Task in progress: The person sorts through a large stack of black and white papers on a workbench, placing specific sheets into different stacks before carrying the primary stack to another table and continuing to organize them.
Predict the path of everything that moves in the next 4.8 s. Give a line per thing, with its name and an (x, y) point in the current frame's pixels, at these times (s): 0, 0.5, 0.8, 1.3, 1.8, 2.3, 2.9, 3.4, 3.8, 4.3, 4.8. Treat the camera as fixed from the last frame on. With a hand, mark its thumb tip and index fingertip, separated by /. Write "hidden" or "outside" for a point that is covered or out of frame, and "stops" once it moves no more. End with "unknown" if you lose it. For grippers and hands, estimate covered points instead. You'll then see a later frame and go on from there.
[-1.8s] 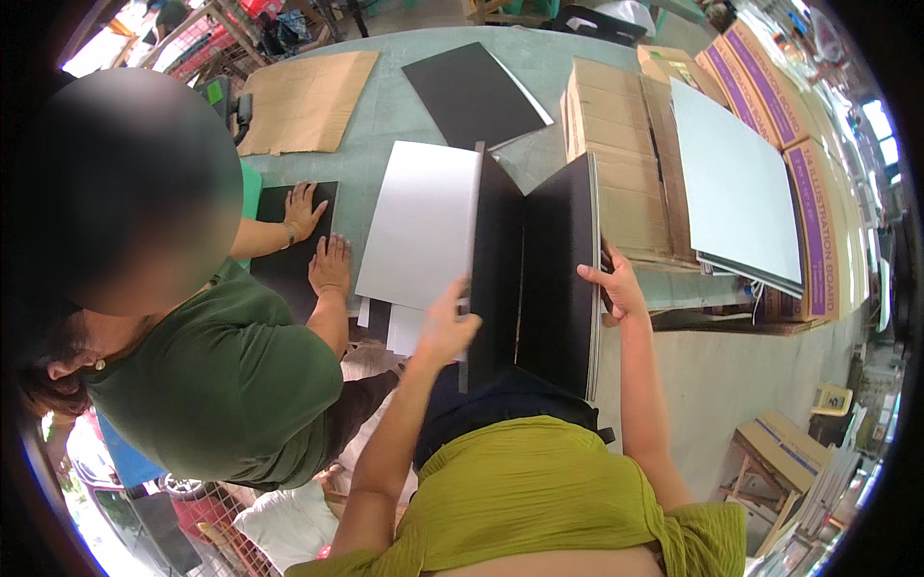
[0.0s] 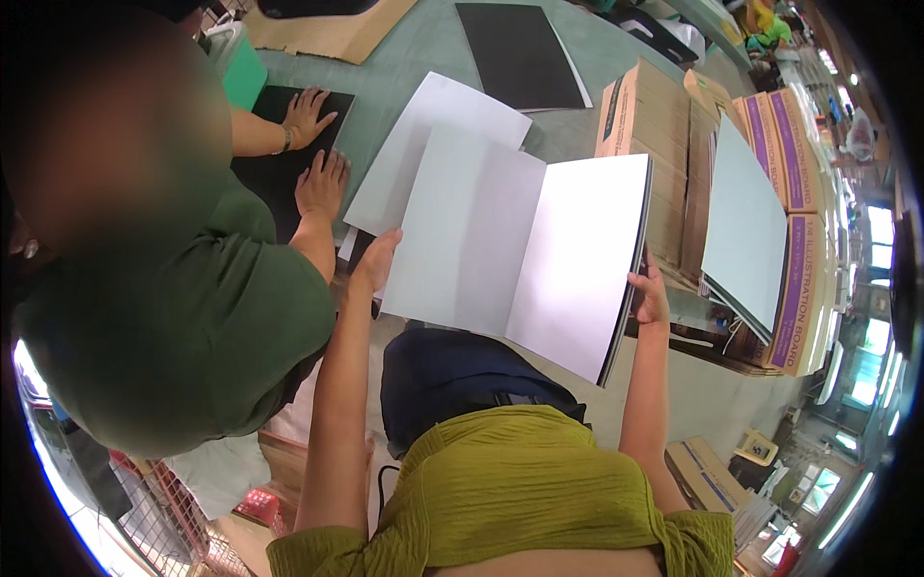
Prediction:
stack of black and white boards: (577, 267) (604, 266) (615, 264) (593, 268) (572, 284) (590, 270) (582, 263) (587, 263) (584, 261) (583, 253) (585, 252)
white-faced board sheet: (577, 260) (584, 257) (577, 249) (567, 252) (551, 219) (486, 166) (454, 188) (464, 186) (462, 131) (533, 23) (547, 62)
left hand: (401, 231)/(418, 230) (596, 316)/(568, 257) (600, 315)/(577, 246) (515, 232)/(502, 237) (474, 216)/(495, 210) (402, 164)/(425, 149) (376, 197)/(395, 179) (380, 203)/(403, 188) (403, 135)/(420, 127) outside (379, 134)/(364, 140)
right hand: (629, 279)/(633, 239) (628, 280)/(635, 240) (627, 273)/(644, 238) (628, 265)/(624, 274) (653, 266)/(634, 266) (621, 273)/(627, 242) (622, 273)/(628, 242) (624, 274)/(631, 243) (623, 274)/(629, 243) (624, 281)/(630, 252) (625, 281)/(632, 253)

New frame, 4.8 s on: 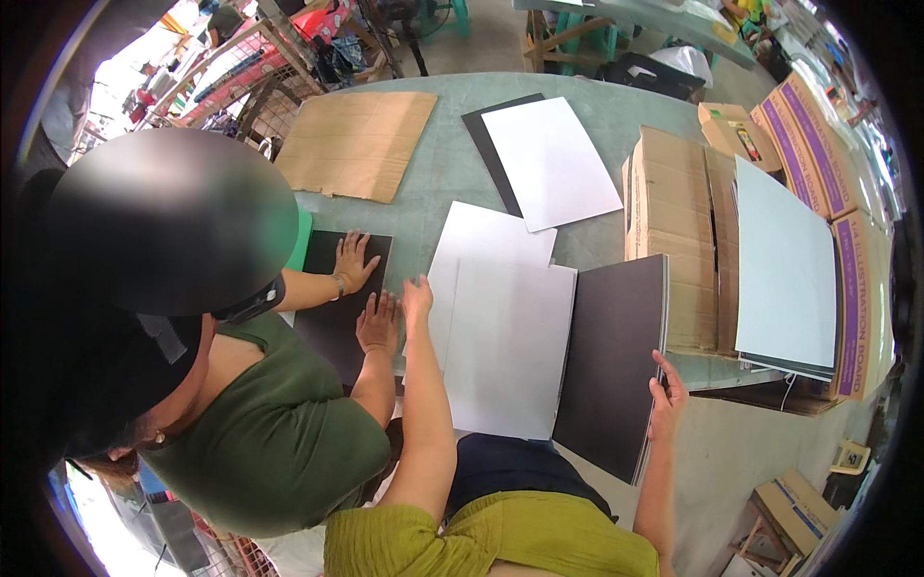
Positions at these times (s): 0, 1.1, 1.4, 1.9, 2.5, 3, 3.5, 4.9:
stack of black and white boards: (614, 364) (621, 368) (613, 370) (613, 372) (615, 374) (616, 365) (612, 360) (581, 371)
white board sheet with black back: (505, 349) (507, 280) (502, 319) (501, 316) (491, 307) (507, 129) (538, 154) (538, 154)
left hand: (423, 270)/(412, 274) (434, 303)/(440, 297) (439, 336)/(451, 330) (441, 338)/(446, 329) (434, 325)/(431, 310) (541, 113)/(522, 106) (629, 417)/(607, 359) (453, 363)/(470, 352)
right hand: (655, 384)/(659, 355) (654, 379)/(656, 349) (655, 378)/(658, 348) (656, 377)/(661, 346) (655, 378)/(660, 347) (650, 382)/(653, 354) (637, 381)/(647, 348) (635, 374)/(644, 342)

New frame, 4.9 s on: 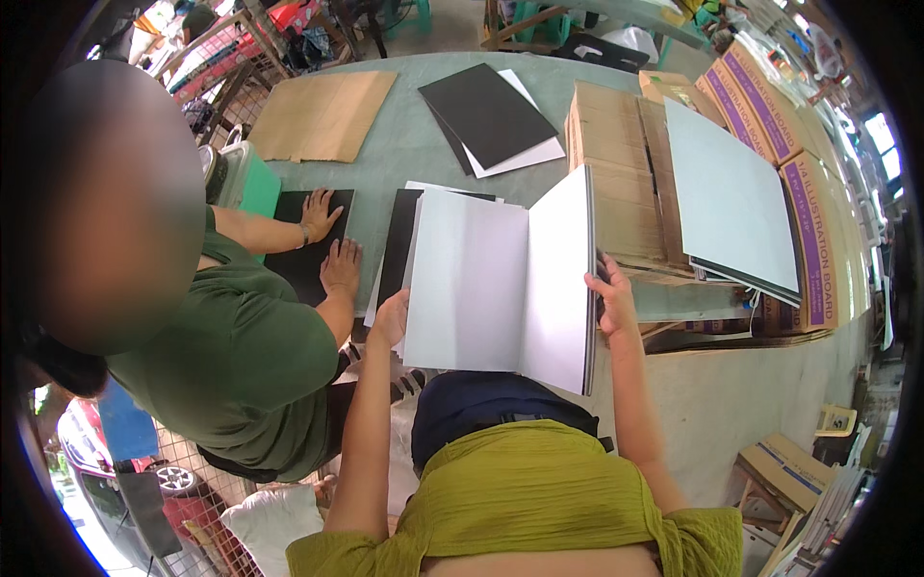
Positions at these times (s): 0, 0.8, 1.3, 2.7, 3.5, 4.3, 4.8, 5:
stack of black and white boards: (534, 286) (530, 291) (532, 289) (542, 280) (565, 275) (552, 263) (553, 268) (554, 272)
pair of black and white boards with torn corner: hidden hidden hidden (531, 265) (471, 131) (516, 109) stops
left hand: (410, 292)/(427, 284) (398, 286)/(420, 288) (416, 290)/(418, 285) (547, 300)/(509, 246) (416, 116)/(402, 105) (576, 324)/(545, 269) (579, 325)/(551, 267) (565, 325)/(537, 268)
right hand: (586, 277)/(591, 252) (606, 280)/(607, 254) (613, 280)/(613, 256) (551, 274)/(558, 241) (593, 283)/(599, 256) (568, 277)/(574, 246) stops

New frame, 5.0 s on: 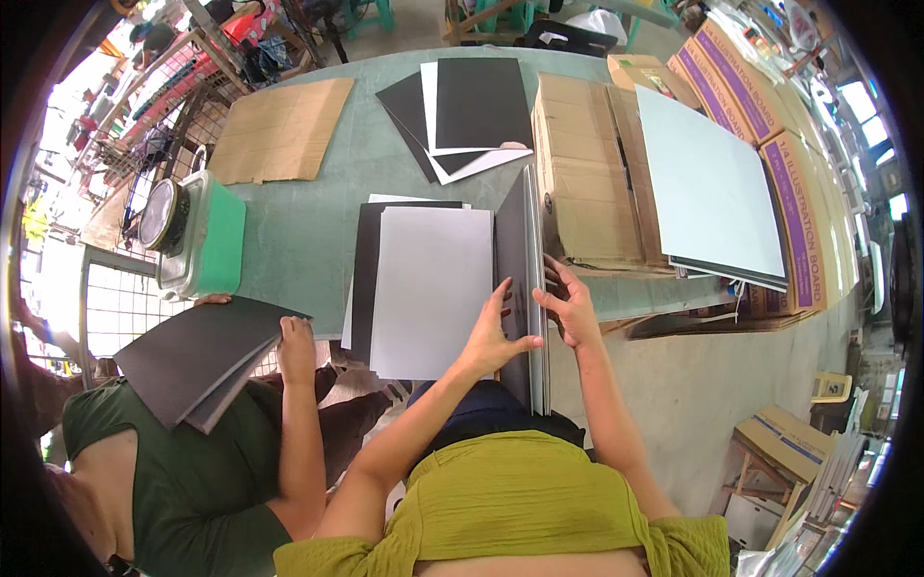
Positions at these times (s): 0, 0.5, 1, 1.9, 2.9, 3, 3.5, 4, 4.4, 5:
stack of black and white boards: (524, 286) (499, 298) (498, 300) (513, 301) (500, 304) (500, 302) (499, 303) (524, 296) (526, 296) (496, 298)
left hand: (539, 341)/(507, 281) (391, 311)/(410, 305) (382, 306)/(403, 303) (475, 318)/(448, 286) (421, 317)/(415, 303) (421, 317)/(415, 303) (423, 318)/(415, 300) (526, 324)/(473, 273) (549, 328)/(495, 272) (393, 316)/(391, 296)
right hand: (536, 293)/(542, 257) (570, 290)/(573, 262) (583, 288)/(582, 266) (593, 288)/(588, 269) (595, 286)/(587, 270) (596, 286)/(587, 270) (595, 286)/(584, 274) (574, 287)/(571, 268) (555, 284)/(555, 264) (586, 287)/(579, 272)

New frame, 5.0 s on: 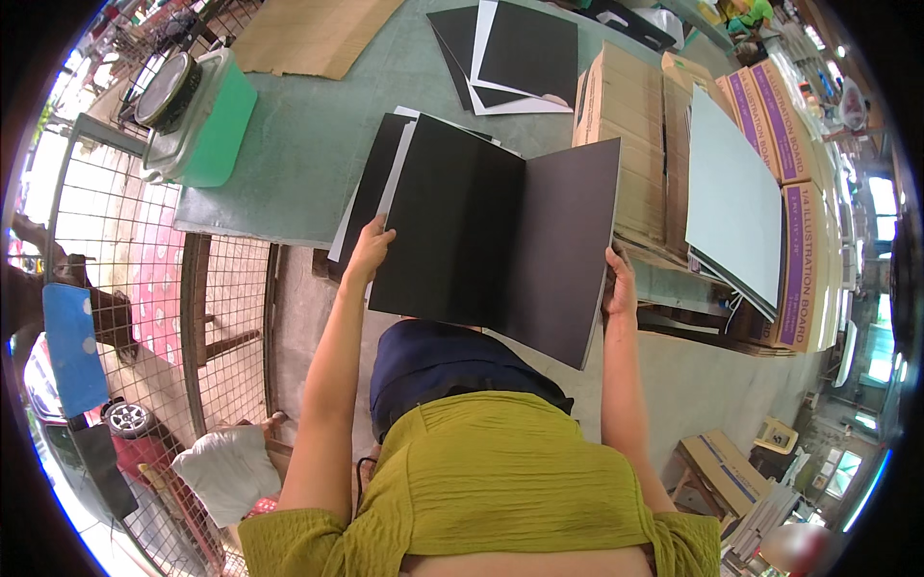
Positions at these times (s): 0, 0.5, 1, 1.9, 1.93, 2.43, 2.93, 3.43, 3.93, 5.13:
stack of black and white boards: (513, 238) (532, 238) (515, 227) (515, 226) (515, 226) (516, 226) (512, 225) (525, 230) (510, 235) (507, 240)
left hand: (396, 234)/(398, 213) (548, 275)/(517, 244) (532, 267)/(506, 241) (525, 264)/(509, 240) (529, 265)/(514, 241) (535, 265)/(516, 240) (521, 260)/(507, 236) (544, 272)/(522, 245) (411, 229)/(410, 224) (388, 236)/(398, 235)
right hand: (608, 251)/(601, 235) (566, 235)/(573, 213) (541, 228)/(551, 204) (547, 231)/(560, 200) (545, 231)/(558, 199) (547, 231)/(560, 201) (546, 231)/(559, 200) (552, 234)/(566, 204) (597, 252)/(603, 226) (611, 255)/(614, 234)

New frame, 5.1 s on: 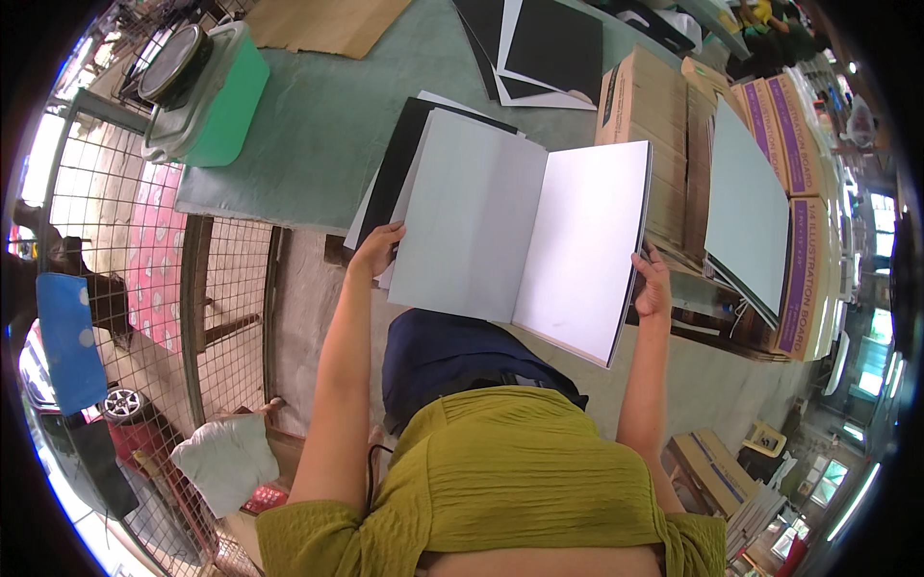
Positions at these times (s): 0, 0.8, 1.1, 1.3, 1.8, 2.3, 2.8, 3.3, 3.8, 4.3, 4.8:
stack of black and white boards: (531, 235) (528, 222) (526, 224) (533, 234) (531, 237) (523, 230) (515, 223) (478, 220) stops
single white board sheet: hidden hidden hidden hidden hidden hidden (575, 245) (597, 252) (633, 240) (621, 229) (618, 236)
left hand: (406, 225)/(416, 224) (546, 265)/(518, 235) (495, 238)/(482, 232) (427, 219)/(428, 221) (403, 220)/(410, 224) (446, 222)/(435, 219) (462, 239)/(447, 223) (425, 233)/(427, 224) (419, 239)/(424, 230) stops
right hand: (633, 257)/(636, 236) (555, 224)/(566, 199) (579, 234)/(589, 207) (620, 251)/(626, 230) (635, 256)/(632, 240) (604, 245)/(603, 228) (608, 243)/(605, 220) (648, 260)/(646, 240) (702, 287)/(704, 266) (687, 277)/(690, 255) (678, 276)/(681, 257)

